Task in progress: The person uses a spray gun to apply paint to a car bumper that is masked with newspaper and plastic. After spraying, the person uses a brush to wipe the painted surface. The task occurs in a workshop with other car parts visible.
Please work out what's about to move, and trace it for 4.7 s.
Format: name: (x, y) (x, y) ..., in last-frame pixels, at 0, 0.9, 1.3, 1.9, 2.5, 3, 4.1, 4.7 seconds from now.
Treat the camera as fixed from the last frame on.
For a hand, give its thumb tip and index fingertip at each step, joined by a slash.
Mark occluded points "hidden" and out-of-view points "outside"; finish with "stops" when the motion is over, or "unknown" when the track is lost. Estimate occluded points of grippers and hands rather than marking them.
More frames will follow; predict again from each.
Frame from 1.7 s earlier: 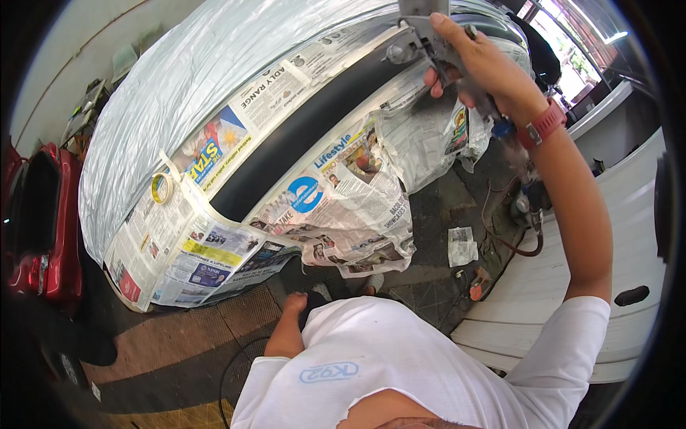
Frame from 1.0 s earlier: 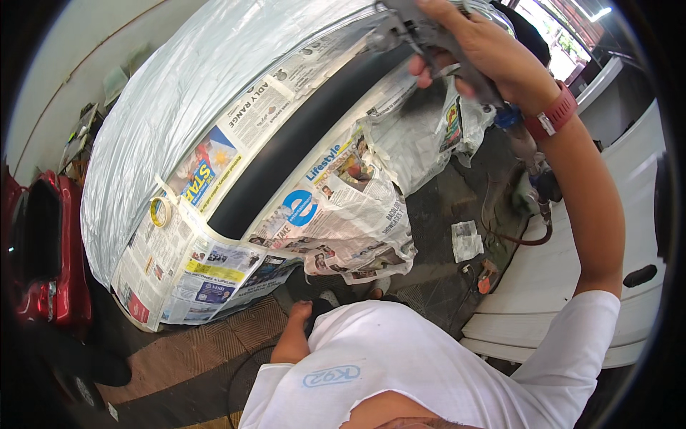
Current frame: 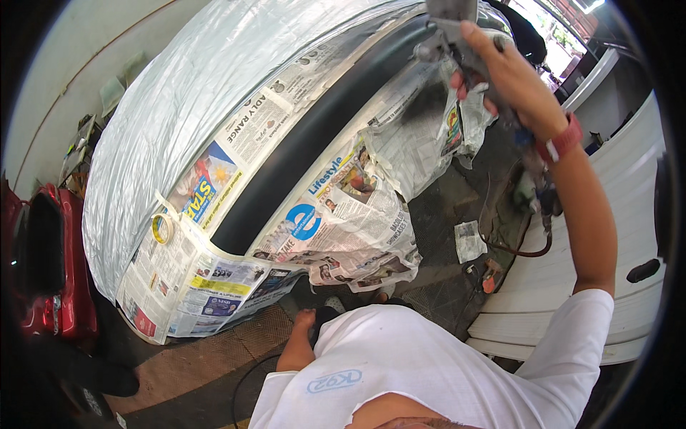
metal spray gun with paint cup: (459, 51) (497, 107) (473, 129) (525, 135) (510, 191) (449, 196) (162, 375) (98, 387)
red air hose: (525, 254) (507, 257) (503, 260) (531, 235) (543, 223) (529, 234) (369, 311) (306, 325)
left hand: (314, 310)/(314, 318) (306, 308)/(305, 312) (304, 304)/(299, 309) (338, 309)/(331, 313) (506, 236)/(500, 210) (464, 210)/(451, 209) (165, 374)/(176, 356) (91, 388)/(98, 376)
right hand: (461, 29)/(450, 46) (509, 103)/(483, 108) (489, 124)/(460, 145) (526, 145)/(514, 126) (516, 215)/(511, 183) (481, 262)/(471, 233) (455, 297)/(459, 302) (377, 346)/(378, 348)

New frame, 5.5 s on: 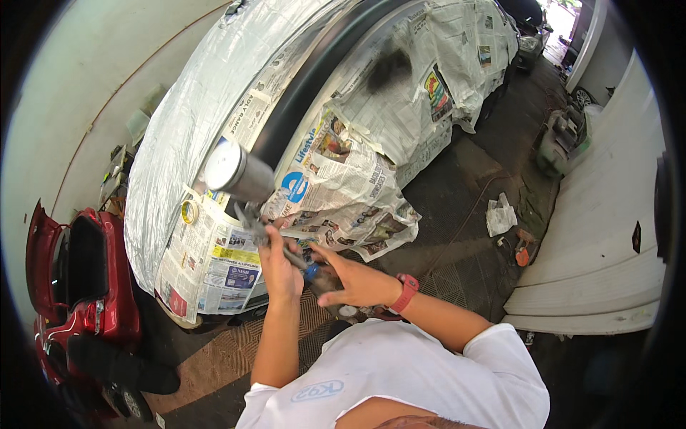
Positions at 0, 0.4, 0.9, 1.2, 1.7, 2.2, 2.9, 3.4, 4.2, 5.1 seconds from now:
metal spray gun with paint cup: (251, 218) (182, 89) (202, 19) outside outside outside (254, 4) outside outside outside
red air hose: (445, 249) (331, 296) (287, 275) (270, 256) (261, 237) (265, 234) (268, 233) (271, 227) (294, 218) (312, 212)
left hand: (265, 227)/(267, 215) (180, 94)/(207, 98) (206, 20)/(216, 29) (228, 3)/(240, 13) (248, 4)/(253, 15) (253, 4)/(259, 16) (253, 9)/(254, 25) (263, 4)/(265, 17) outside outside
right hand: (319, 299)/(313, 249) (394, 311)/(399, 307) (393, 301)/(405, 300) (359, 289)/(374, 288) (331, 266)/(348, 266) (338, 256)/(354, 256) (337, 244)/(355, 243) (341, 239)/(358, 239) (362, 238)/(375, 234) (370, 229)/(384, 227)

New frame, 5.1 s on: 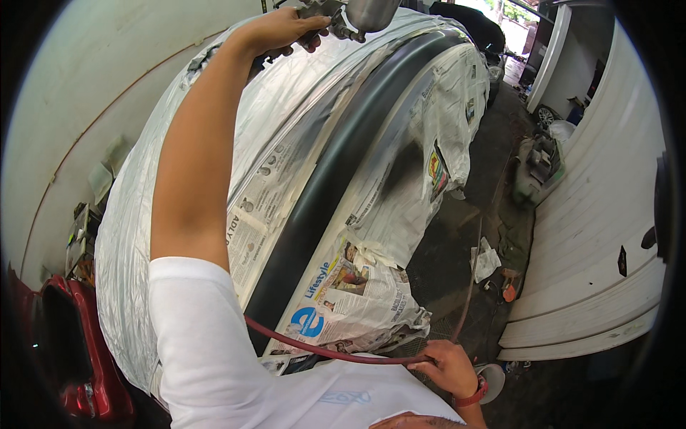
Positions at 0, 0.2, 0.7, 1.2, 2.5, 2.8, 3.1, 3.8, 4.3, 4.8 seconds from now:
metal spray gun with paint cup: (327, 13) (326, 5) (337, 6) outside (291, 39) (263, 50) (250, 73) (230, 107) (266, 56) (309, 21)
red air hose: (343, 357) (346, 351) (357, 347) (398, 337) (325, 362) (305, 366) (299, 367) (286, 377) (313, 368) (339, 356)
left hand: (332, 20)/(324, 36) (333, 15)/(326, 30) (342, 13)/(332, 28) outside/(375, 10) (294, 52)/(284, 70) (266, 60)/(258, 74) (253, 86)/(249, 100) (229, 124)/(232, 135) (270, 63)/(267, 79) (312, 25)/(303, 44)
right hand: (410, 369)/(421, 361) (416, 364)/(426, 357) (416, 357)/(428, 349) (456, 352)/(459, 348) (407, 362)/(409, 354) (394, 364)/(397, 356) (384, 367)/(389, 360) (373, 372)/(378, 364) (399, 370)/(404, 361) (416, 360)/(419, 354)

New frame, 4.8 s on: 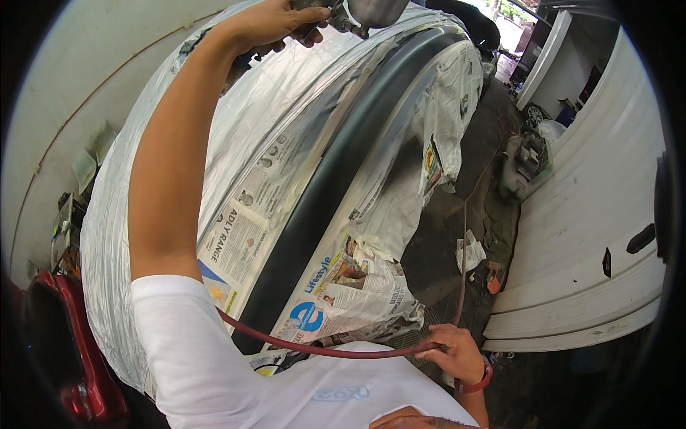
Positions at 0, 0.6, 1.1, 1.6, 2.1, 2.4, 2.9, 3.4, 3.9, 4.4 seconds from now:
metal spray gun with paint cup: (327, 10) outside outside (425, 56) (522, 224) (529, 254) (539, 233) (559, 130) (496, 28) (464, 20)
red air hose: (343, 354) (375, 337) (391, 326) (402, 315) (423, 368) (474, 363) (515, 353) (559, 294) (564, 235) (563, 207)
left hand: (331, 14)/(317, 33) outside/(371, 9) outside outside (535, 233)/(481, 204) (516, 273)/(496, 245) (520, 278)/(519, 278) (539, 224)/(536, 210) (434, 271)/(430, 258) (391, 265)/(385, 257)
right hand: (418, 356)/(420, 350) (440, 347)/(442, 341) (458, 346)/(461, 342) (459, 347)/(460, 342) (518, 267)/(514, 231) (530, 269)/(524, 243) (558, 231)/(529, 218) (577, 119)/(540, 121) outside/(480, 24) outside/(452, 25)

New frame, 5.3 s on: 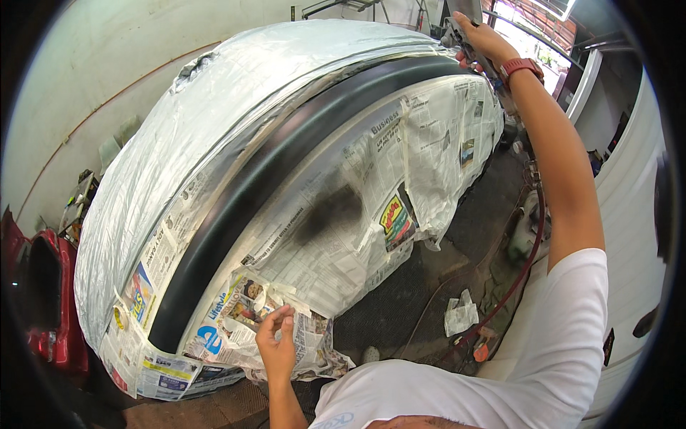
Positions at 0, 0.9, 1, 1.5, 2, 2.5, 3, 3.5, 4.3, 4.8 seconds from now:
metal spray gun with paint cup: (463, 30) (475, 78) (478, 76) (474, 103) (482, 97) (431, 148) (429, 146) (337, 227) (365, 127) (242, 179)
red air hose: (520, 279) (503, 288) (498, 288) (492, 303) (474, 308) (467, 334) (454, 353) (416, 387) (448, 394) (395, 426)
left hand: (288, 317)/(287, 310) (299, 310)/(297, 302) (298, 312)/(295, 304) (301, 314)/(298, 306) (301, 320)/(298, 311) (301, 323)/(299, 314) (294, 326)/(292, 316) (290, 330)/(288, 320) stops
right hand: (452, 13)/(458, 42) (482, 64)/(467, 84) (484, 63)/(471, 81) (485, 90)/(465, 107) (489, 85)/(472, 101) (446, 133)/(417, 155) (445, 132)/(409, 150) (345, 216)/(328, 231) (358, 102)/(365, 137) (209, 133)/(247, 191)

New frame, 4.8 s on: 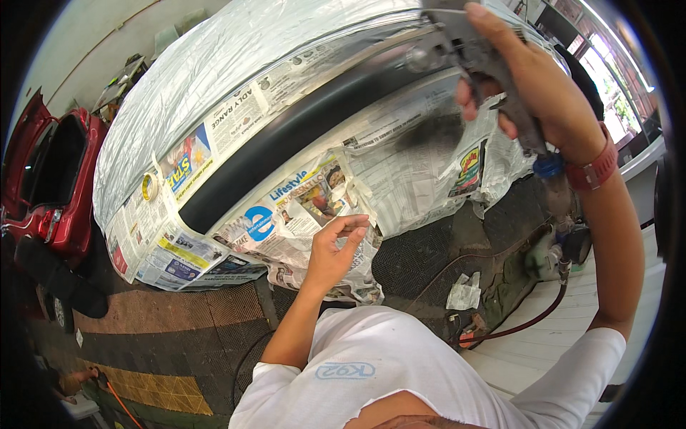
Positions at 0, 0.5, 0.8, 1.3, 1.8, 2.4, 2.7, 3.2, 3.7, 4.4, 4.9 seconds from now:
metal spray gun with paint cup: (472, 48) (442, 18) (515, 19) (579, 46) (542, 36) (572, 46) (585, 60) (581, 85) (560, 104) (574, 91) (586, 88)
red air hose: (525, 325) (523, 307) (555, 305) (554, 297) (572, 283) (545, 279) (534, 272) (554, 275) (568, 272) (550, 272) (539, 267)
left hand: (365, 229)/(364, 218) (357, 229)/(358, 219) (356, 224)/(357, 215) (360, 223)/(361, 214) (375, 223)/(376, 214) (362, 225)/(363, 217) (361, 224)/(361, 216) (374, 219)/(373, 212) (379, 221)/(379, 213) stops
right hand: (473, 0)/(458, 60) outside/(420, 18) outside/(501, 18) (579, 14)/(559, 35) outside/(519, 25) (577, 24)/(565, 40) (591, 44)/(578, 54) (592, 74)/(570, 83) (580, 96)/(543, 101) (585, 83)/(564, 91) (594, 80)/(579, 89)

